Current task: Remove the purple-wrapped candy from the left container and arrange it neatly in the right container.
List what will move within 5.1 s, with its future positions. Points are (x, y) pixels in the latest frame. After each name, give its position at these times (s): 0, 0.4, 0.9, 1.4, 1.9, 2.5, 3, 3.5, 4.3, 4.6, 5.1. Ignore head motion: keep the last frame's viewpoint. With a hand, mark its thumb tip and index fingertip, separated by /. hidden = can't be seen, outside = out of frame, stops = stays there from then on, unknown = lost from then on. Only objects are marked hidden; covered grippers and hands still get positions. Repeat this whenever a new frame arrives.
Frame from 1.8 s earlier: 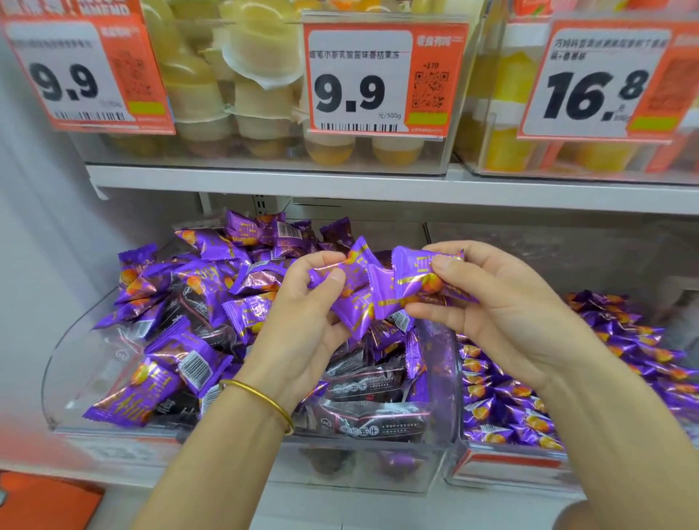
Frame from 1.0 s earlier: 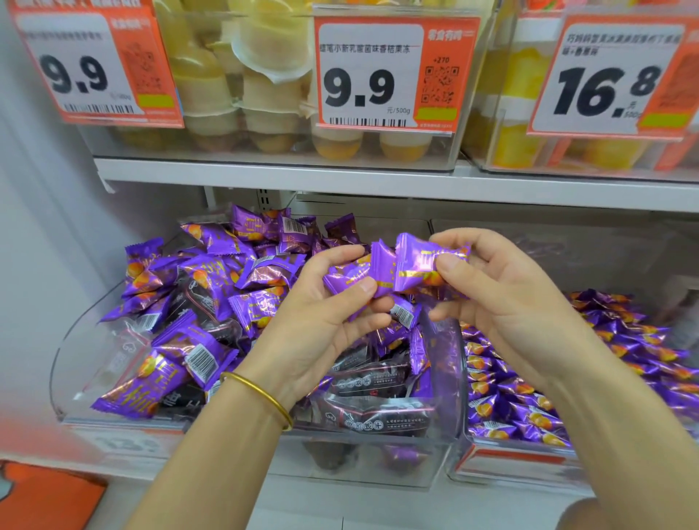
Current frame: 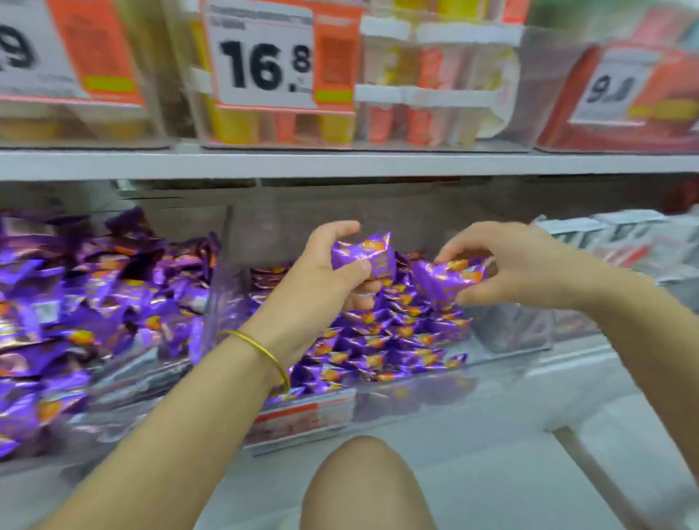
purple-wrapped candy: (448, 278) (458, 334) (453, 342) (472, 342) hidden hidden hidden hidden hidden hidden hidden
purple-wrapped candy: (365, 257) (416, 284) (424, 299) (446, 312) (486, 319) (469, 347) (465, 346) hidden hidden hidden hidden
left hand: (367, 256)/(363, 220) (415, 285)/(409, 271) (422, 304)/(422, 282) (447, 319)/(447, 288) (454, 351)/(448, 329) (433, 369)/(447, 366) (429, 352)/(438, 347) (295, 266)/(308, 255) (229, 351)/(227, 312) (229, 379)/(228, 321) (224, 363)/(217, 333)
right hand: (454, 298)/(433, 266) (463, 338)/(455, 323) (461, 345)/(444, 309) (462, 309)/(435, 271) (493, 329)/(469, 305) (480, 351)/(460, 333) (489, 343)/(488, 344) (337, 288)/(335, 287) (202, 252)/(170, 244) (190, 244)/(162, 234) (199, 249)/(175, 239)

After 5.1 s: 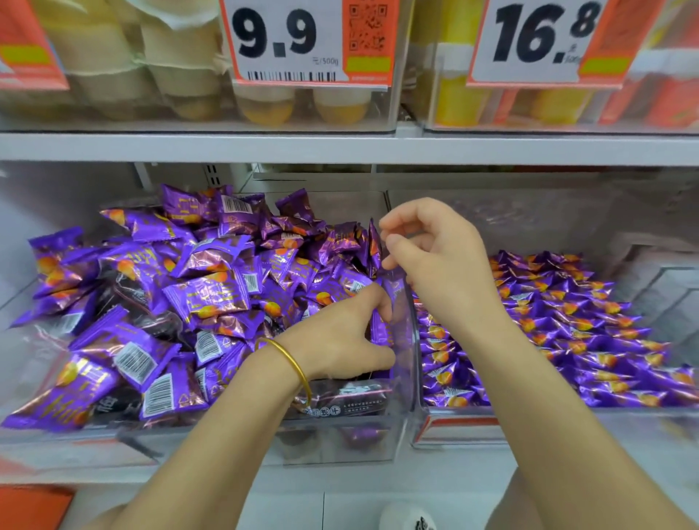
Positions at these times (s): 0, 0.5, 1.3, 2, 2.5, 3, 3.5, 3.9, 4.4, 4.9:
purple-wrapped candy: (380, 328) (377, 327) (384, 240) (376, 247) (358, 236) (409, 218) (425, 226) (424, 227) (473, 215) (415, 247)
purple-wrapped candy: hidden hidden (314, 233) (340, 270) (350, 247) (404, 227) (420, 237) (420, 237) (466, 223) (416, 245)
purple-wrapped candy: hidden hidden hidden hidden hidden hidden (334, 276) (335, 259) (443, 214) (418, 237)
left hand: (393, 352)/(389, 321) (384, 344)/(386, 314) (335, 253)/(321, 211) (332, 235)/(356, 244) (369, 254)/(345, 226) (348, 252)/(346, 225) (346, 312)/(341, 278) (354, 272)/(339, 241) (399, 236)/(398, 186) (386, 234)/(400, 210)
right hand: (389, 236)/(379, 226) (388, 237)/(377, 227) (383, 248)/(388, 226) (378, 245)/(390, 212) (357, 257)/(357, 199) (401, 227)/(407, 198) (422, 226)/(420, 217) (429, 235)/(412, 224) (483, 217)/(464, 208) (415, 248)/(415, 238)

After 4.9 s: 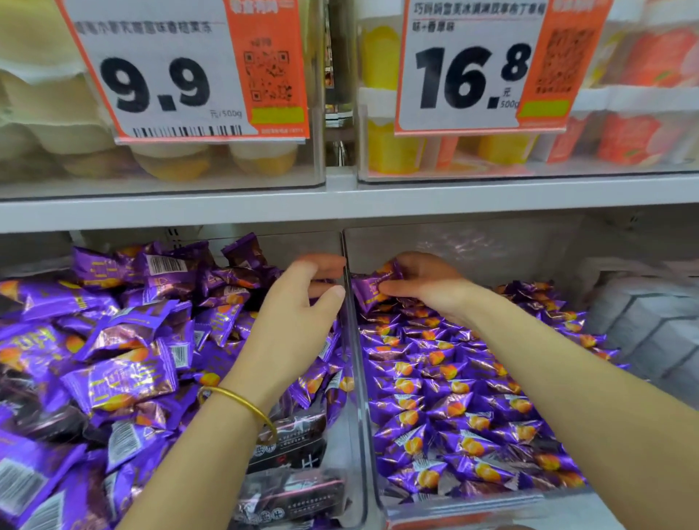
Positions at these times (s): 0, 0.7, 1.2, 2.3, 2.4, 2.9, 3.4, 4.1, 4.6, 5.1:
purple-wrapped candy: hidden hidden hidden (313, 277) (311, 278) (328, 270) (307, 290) (409, 300) (387, 318) (382, 314)
purple-wrapped candy: hidden hidden hidden (286, 328) (287, 335) (271, 304) (272, 304) (404, 306) (384, 308) (379, 304)
left hand: (337, 284)/(350, 259) (278, 274)/(290, 248) (339, 322)/(336, 269) (272, 332)/(275, 283) (276, 342)/(280, 294) (258, 310)/(274, 294) (266, 271)/(288, 289) (286, 286)/(297, 266) (285, 303)/(297, 286) (295, 339)/(323, 290)
right hand: (378, 289)/(377, 278) (372, 307)/(391, 274) (377, 297)/(399, 259) (331, 278)/(323, 275) (330, 279)/(321, 275) (352, 271)/(348, 256) (330, 286)/(328, 277) (405, 311)/(413, 283) (374, 326)/(390, 289) (380, 307)/(409, 268)

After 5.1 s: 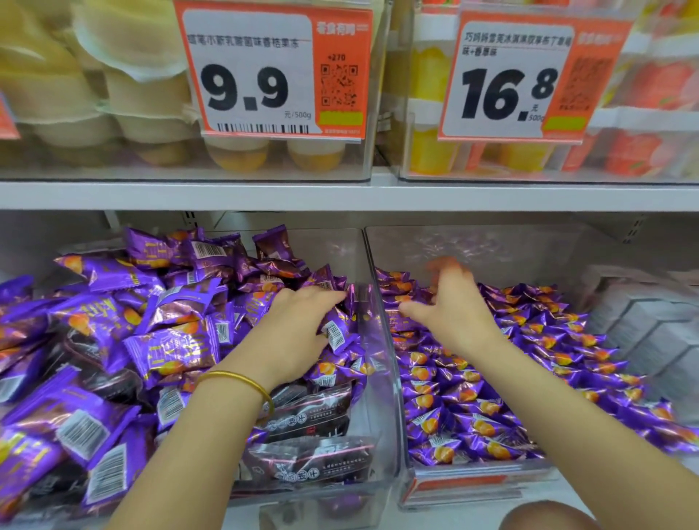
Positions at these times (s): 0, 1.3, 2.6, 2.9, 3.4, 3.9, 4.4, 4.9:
purple-wrapped candy: hidden (348, 288) (325, 300) (293, 315) (274, 313) (286, 305) (363, 320) (499, 276)
purple-wrapped candy: hidden (330, 314) (308, 327) (280, 314) (268, 308) (287, 295) (334, 327) (448, 279)
purple-wrapped candy: hidden (158, 354) (158, 354) (158, 354) (180, 340) (244, 311) (328, 278) (349, 281)
left hand: (320, 326)/(346, 282) (332, 289)/(348, 271) (328, 289)/(323, 273) (171, 294)/(168, 264) (200, 349)/(200, 266) (275, 331)/(259, 299) (337, 310)/(332, 280) (363, 298)/(351, 272)
right hand: (399, 300)/(426, 265) (330, 307)/(355, 224) (308, 319)/(310, 265) (284, 329)/(284, 289) (277, 321)/(287, 248) (342, 319)/(328, 252) (386, 325)/(364, 276) (503, 270)/(484, 254)

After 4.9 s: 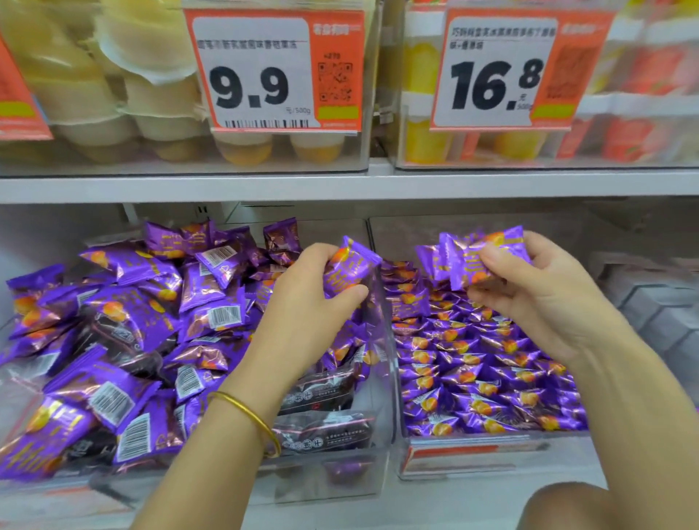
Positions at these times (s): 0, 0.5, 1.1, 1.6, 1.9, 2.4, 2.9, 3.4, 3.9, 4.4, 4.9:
purple-wrapped candy: (485, 256) (425, 305) (431, 315) (433, 325) (418, 329) (416, 342) (427, 362) (427, 362) (427, 362) (427, 362) hidden
purple-wrapped candy: (442, 262) (403, 309) (407, 312) (408, 315) (408, 315) (408, 315) hidden hidden hidden hidden hidden
purple-wrapped candy: (349, 266) (353, 261) (351, 262) (353, 265) (354, 265) (366, 272) (405, 278) (419, 338) (415, 336) hidden hidden
left hand: (364, 283)/(353, 259) (363, 276)/(356, 257) (363, 278)/(355, 256) (363, 282)/(355, 258) (364, 282)/(357, 257) (373, 292)/(376, 257) (415, 301)/(417, 257) (342, 262)/(350, 241) (325, 305)/(331, 289) (350, 319)/(345, 276) (359, 341)/(363, 267)
right hand: (492, 252)/(480, 240) (405, 319)/(416, 295) (411, 326)/(426, 298) (421, 332)/(420, 304) (426, 328)/(438, 318) (421, 333)/(439, 310) (396, 279)/(401, 240) (413, 358)/(415, 339) (420, 304)/(433, 293) (405, 266)/(410, 254) (398, 273)/(401, 257)

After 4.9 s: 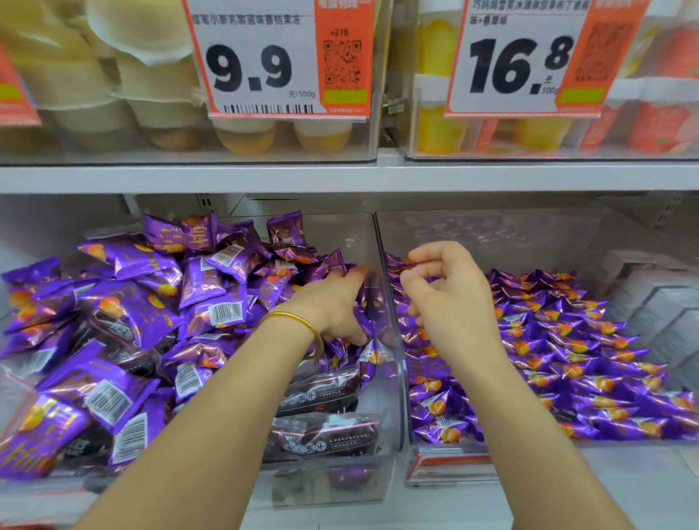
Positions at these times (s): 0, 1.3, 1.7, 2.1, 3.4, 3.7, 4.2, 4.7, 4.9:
purple-wrapped candy: hidden (383, 256) (407, 245) (402, 248) (412, 266) (397, 274) (477, 365) (441, 386) (428, 391)
purple-wrapped candy: hidden (386, 279) (384, 282) (363, 278) (361, 276) (387, 286) (466, 370) (434, 378) (424, 383)
left hand: (364, 340)/(369, 263) (356, 299)/(357, 250) (366, 273)/(362, 268) (361, 273)/(363, 260) (378, 299)/(373, 216) (405, 293)/(407, 246) (380, 269)/(374, 228) (361, 267)/(362, 241) (356, 273)/(359, 249)
right hand: (406, 270)/(409, 254) (398, 240)/(401, 252) (421, 240)/(424, 253) (423, 251)/(417, 238) (419, 260)/(419, 244) (404, 277)/(414, 262) (474, 381)/(503, 365) (437, 384)/(455, 371) (426, 387)/(445, 380)

